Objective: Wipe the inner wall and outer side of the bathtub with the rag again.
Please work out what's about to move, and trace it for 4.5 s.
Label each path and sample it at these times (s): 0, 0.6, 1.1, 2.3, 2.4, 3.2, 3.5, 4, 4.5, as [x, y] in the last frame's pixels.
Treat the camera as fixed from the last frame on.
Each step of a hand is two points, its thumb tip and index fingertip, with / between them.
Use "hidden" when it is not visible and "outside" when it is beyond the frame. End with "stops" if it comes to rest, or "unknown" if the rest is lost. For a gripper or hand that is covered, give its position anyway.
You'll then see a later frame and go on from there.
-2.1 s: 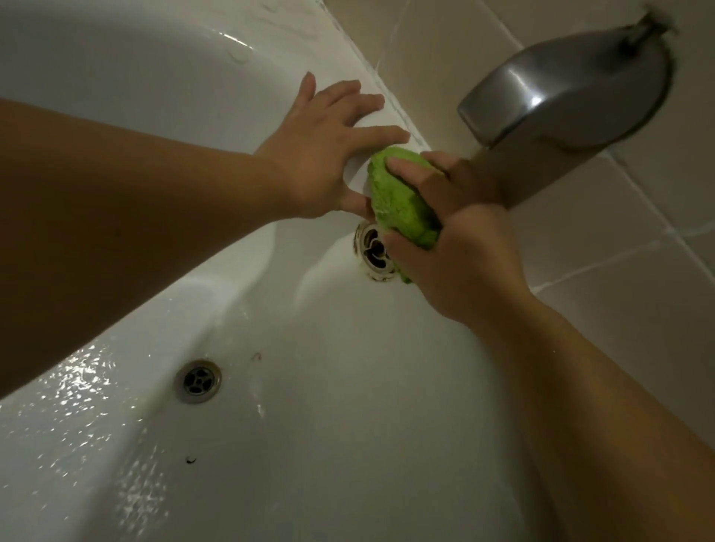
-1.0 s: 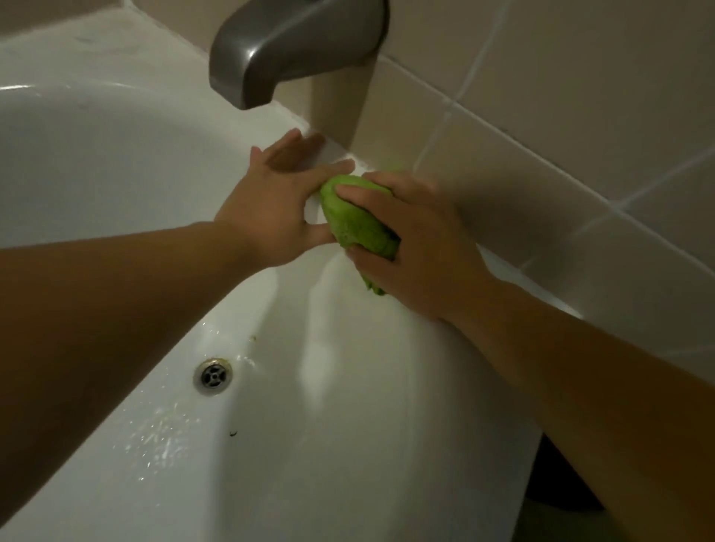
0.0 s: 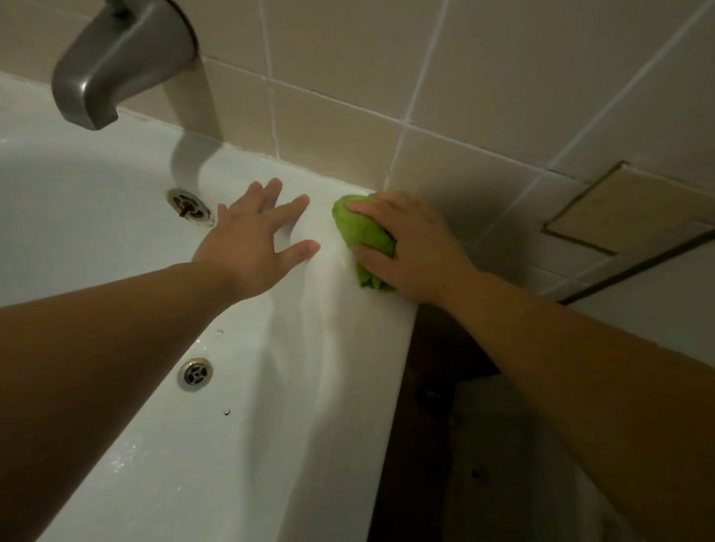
green rag: [364, 234] [372, 245] [375, 239] [356, 314] [334, 368] outside [304, 468] outside outside
left hand: [316, 238]/[303, 191] [339, 360]/[320, 307] [353, 347]/[316, 299] outside outside outside outside outside unknown
right hand: [357, 248]/[352, 207] [364, 258]/[359, 214] [373, 259]/[356, 213] [338, 347]/[340, 291] [315, 408]/[317, 340] outside [290, 517]/[290, 443] outside outside

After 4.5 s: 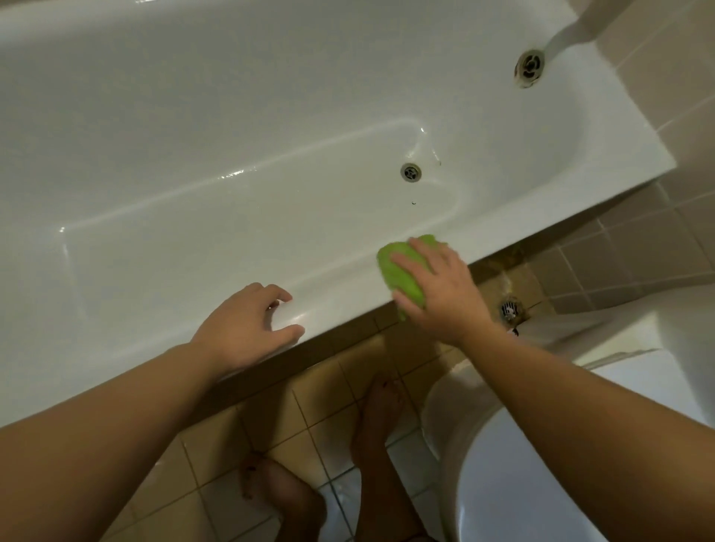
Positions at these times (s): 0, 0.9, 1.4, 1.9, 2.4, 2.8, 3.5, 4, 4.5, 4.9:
green rag: [406, 266] [345, 286] [154, 376] [144, 376] [27, 437] outside outside outside outside outside
left hand: [301, 325]/[290, 297] [144, 417]/[129, 370] [66, 450]/[32, 411] outside outside outside outside outside outside outside
right hand: [394, 288]/[395, 251] [331, 307]/[340, 268] [152, 418]/[136, 368] [133, 410]/[132, 360] [32, 482]/[10, 426] outside outside outside outside outside

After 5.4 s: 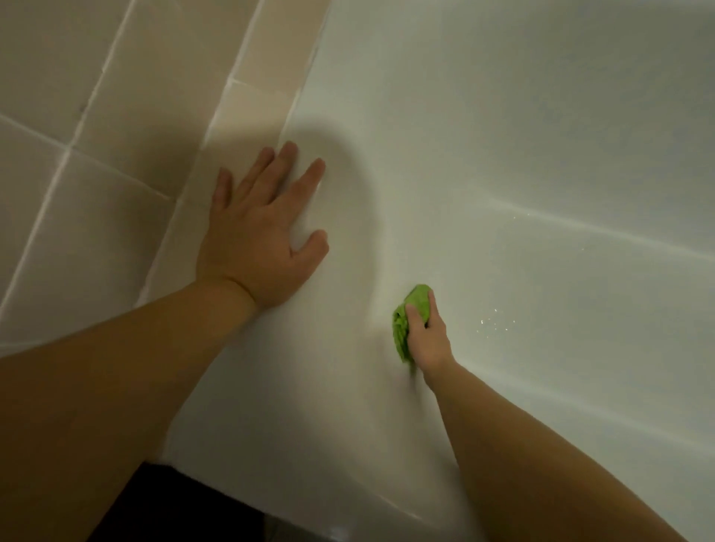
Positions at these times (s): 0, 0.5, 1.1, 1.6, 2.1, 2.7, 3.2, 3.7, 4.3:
green rag: [410, 318] [375, 242] [428, 298] [386, 169] [432, 232] [447, 147] [454, 126] [448, 58] [396, 95]
left hand: [321, 233]/[316, 159] [323, 185]/[323, 124] [326, 171]/[327, 111] [328, 142]/[328, 88] [345, 115]/[347, 58] [367, 65]/[375, 8] [375, 41]/outside [360, 31]/[372, 1] [332, 54]/[339, 36]
right hand: [407, 304]/[429, 290] [361, 250]/[391, 207] [427, 284]/[448, 277] [389, 179]/[416, 139] [449, 216]/[458, 216] [445, 147]/[474, 134] [455, 114]/[494, 106] [434, 71]/[488, 25] [384, 114]/[414, 58]

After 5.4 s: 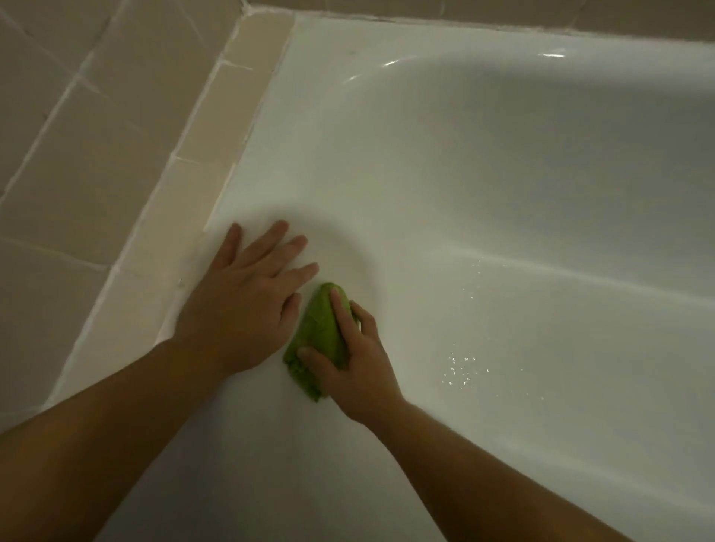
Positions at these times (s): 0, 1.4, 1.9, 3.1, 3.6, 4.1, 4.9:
green rag: [320, 338] [442, 262] [451, 256] [476, 208] [487, 172] [483, 180] [501, 154]
left hand: [296, 294]/[313, 266] [451, 285]/[454, 263] [456, 278]/[467, 248] [474, 231]/[494, 205] [487, 181]/[501, 150] [492, 191]/[483, 161] [498, 170]/[503, 133]
right hand: [297, 351]/[333, 286] [486, 328]/[515, 299] [498, 307]/[521, 277] [516, 293]/[543, 265] [516, 290]/[541, 263] [515, 290]/[539, 262] [628, 121]/outside

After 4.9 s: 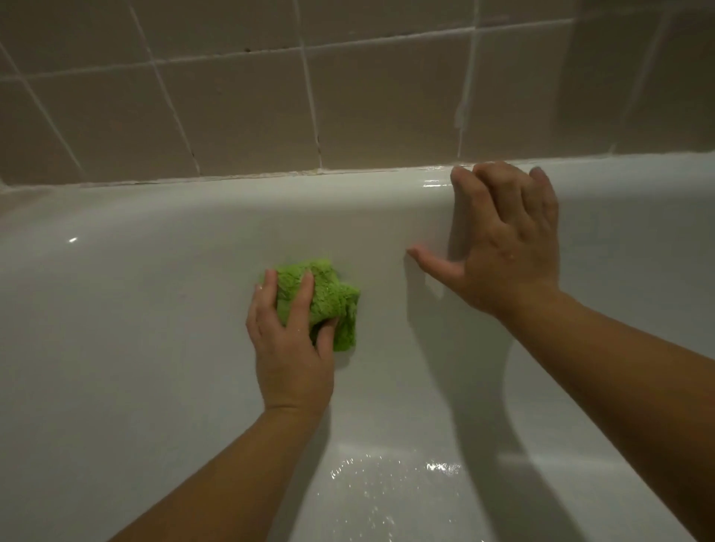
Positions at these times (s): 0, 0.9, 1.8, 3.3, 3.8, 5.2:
green rag: [318, 302] [350, 217] [435, 220] [443, 261] [440, 265] [513, 283]
left hand: [326, 322]/[307, 276] [346, 226]/[341, 188] [433, 218]/[430, 184] [426, 268]/[428, 181] [402, 270]/[428, 179] [424, 268]/[428, 174]
right hand: [422, 242]/[472, 171] [446, 225]/[492, 173] [504, 209]/[553, 175] [482, 295]/[484, 257] [420, 301]/[456, 248] [489, 306]/[537, 275]

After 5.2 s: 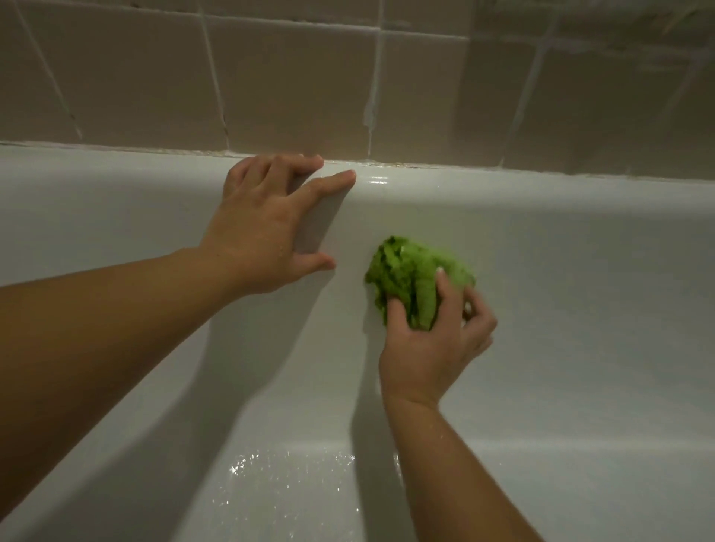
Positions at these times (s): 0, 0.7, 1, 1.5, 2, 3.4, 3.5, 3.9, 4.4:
green rag: [416, 280] [386, 353] [388, 323] [430, 352] [419, 402] [512, 245] [501, 288] [484, 376] [529, 322]
left hand: [333, 262]/[338, 168] [335, 259]/[327, 165] [339, 259]/[326, 164] [360, 258]/[335, 165] [382, 264]/[367, 171] [441, 241]/[506, 175] [443, 240]/[509, 176] [459, 251]/[529, 178] [506, 258]/[548, 179]
right hand: [394, 302]/[435, 274] [377, 377]/[401, 354] [382, 338]/[412, 315] [428, 373]/[453, 355] [421, 428]/[435, 401] [493, 263]/[543, 239] [485, 307]/[529, 284] [482, 385]/[507, 372] [521, 336]/[562, 320]

